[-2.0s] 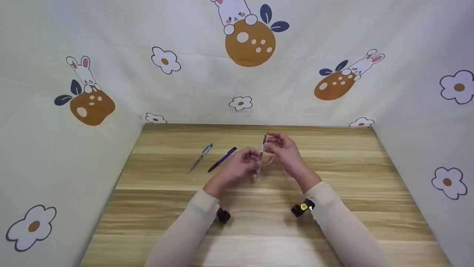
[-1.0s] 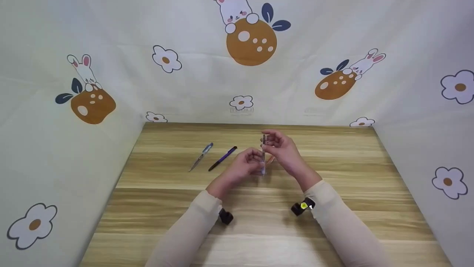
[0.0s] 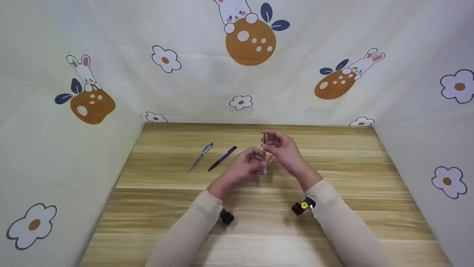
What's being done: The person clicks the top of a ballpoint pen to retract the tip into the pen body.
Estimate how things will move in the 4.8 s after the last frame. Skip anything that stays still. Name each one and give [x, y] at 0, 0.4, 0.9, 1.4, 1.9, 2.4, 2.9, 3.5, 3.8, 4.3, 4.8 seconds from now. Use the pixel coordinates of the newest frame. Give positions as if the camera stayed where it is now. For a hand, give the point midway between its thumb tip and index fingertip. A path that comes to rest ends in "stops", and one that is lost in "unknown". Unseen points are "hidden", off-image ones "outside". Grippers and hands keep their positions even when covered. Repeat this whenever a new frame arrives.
white and grey pen: [264, 155] [264, 155] [265, 154] [263, 154] [259, 154] [255, 156] [249, 158] [245, 159] stops
left hand: [262, 162] [262, 163] [262, 163] [259, 165] [254, 165] [249, 164] [243, 165] [239, 164] stops
right hand: [259, 142] [259, 142] [260, 141] [260, 143] [261, 143] [262, 146] [262, 150] stops

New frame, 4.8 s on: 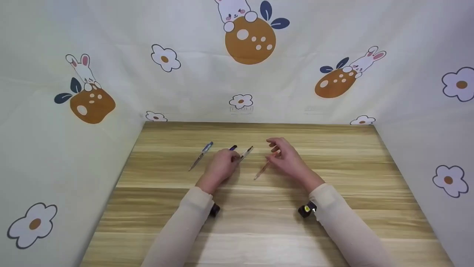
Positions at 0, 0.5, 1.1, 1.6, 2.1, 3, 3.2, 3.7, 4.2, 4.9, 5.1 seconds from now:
orange pen: [264, 168] [264, 168] [264, 168] [264, 168] [267, 163] [269, 163] [269, 163] [272, 159] [274, 155] stops
left hand: [236, 161] [236, 159] [248, 161] [258, 167] [263, 170] [261, 170] [261, 170] [267, 165] [270, 164] stops
right hand: [263, 151] [265, 152] [272, 154] [278, 157] [282, 160] [282, 161] [283, 161] [285, 152] [281, 143] [275, 143] [273, 143]

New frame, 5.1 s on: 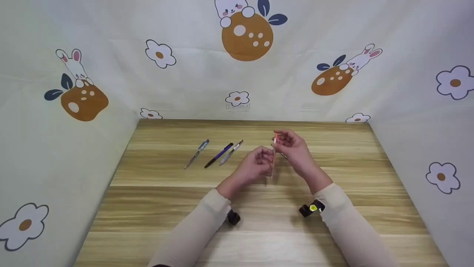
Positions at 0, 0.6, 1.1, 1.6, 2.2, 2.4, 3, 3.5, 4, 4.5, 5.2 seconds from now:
orange pen: [274, 154] [274, 155] [275, 156] [274, 155] [273, 155] [271, 156] [263, 156] [253, 157] [247, 157] stops
left hand: [269, 163] [269, 163] [270, 162] [269, 163] [268, 165] [266, 165] [258, 165] [249, 164] [244, 162] [242, 160] [240, 161]
right hand: [270, 140] [269, 140] [269, 141] [269, 140] [269, 142] [270, 142] [271, 146] [270, 148] stops

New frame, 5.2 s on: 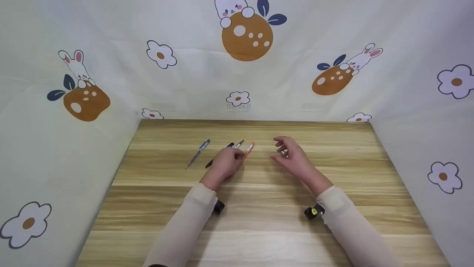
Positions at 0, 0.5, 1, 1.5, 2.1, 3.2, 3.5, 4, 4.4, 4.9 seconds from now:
white pen with black ends: [284, 153] [284, 153] [284, 153] [284, 153] [284, 153] [291, 162] [291, 161] [291, 161] [291, 160] [287, 153]
right hand: [270, 150] [270, 151] [271, 152] [276, 154] [291, 162] [292, 167] [292, 167] [292, 167] [293, 166] [287, 160]

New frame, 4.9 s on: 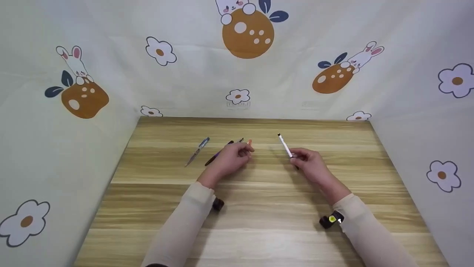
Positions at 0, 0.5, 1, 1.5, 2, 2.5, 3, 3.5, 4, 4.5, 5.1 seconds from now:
white pen with black ends: [288, 151] [278, 152] [270, 155] [266, 156] [267, 156] [267, 155] [266, 155] [267, 155] [269, 155] [272, 154] [275, 152]
left hand: [248, 157] [257, 144] [266, 139] [268, 141] [268, 142] [268, 141] [268, 140] [263, 140] [258, 144] [253, 145] [249, 144]
right hand: [287, 158] [276, 160] [267, 165] [264, 165] [264, 165] [264, 165] [264, 165] [265, 166] [268, 166] [272, 163] [276, 159]

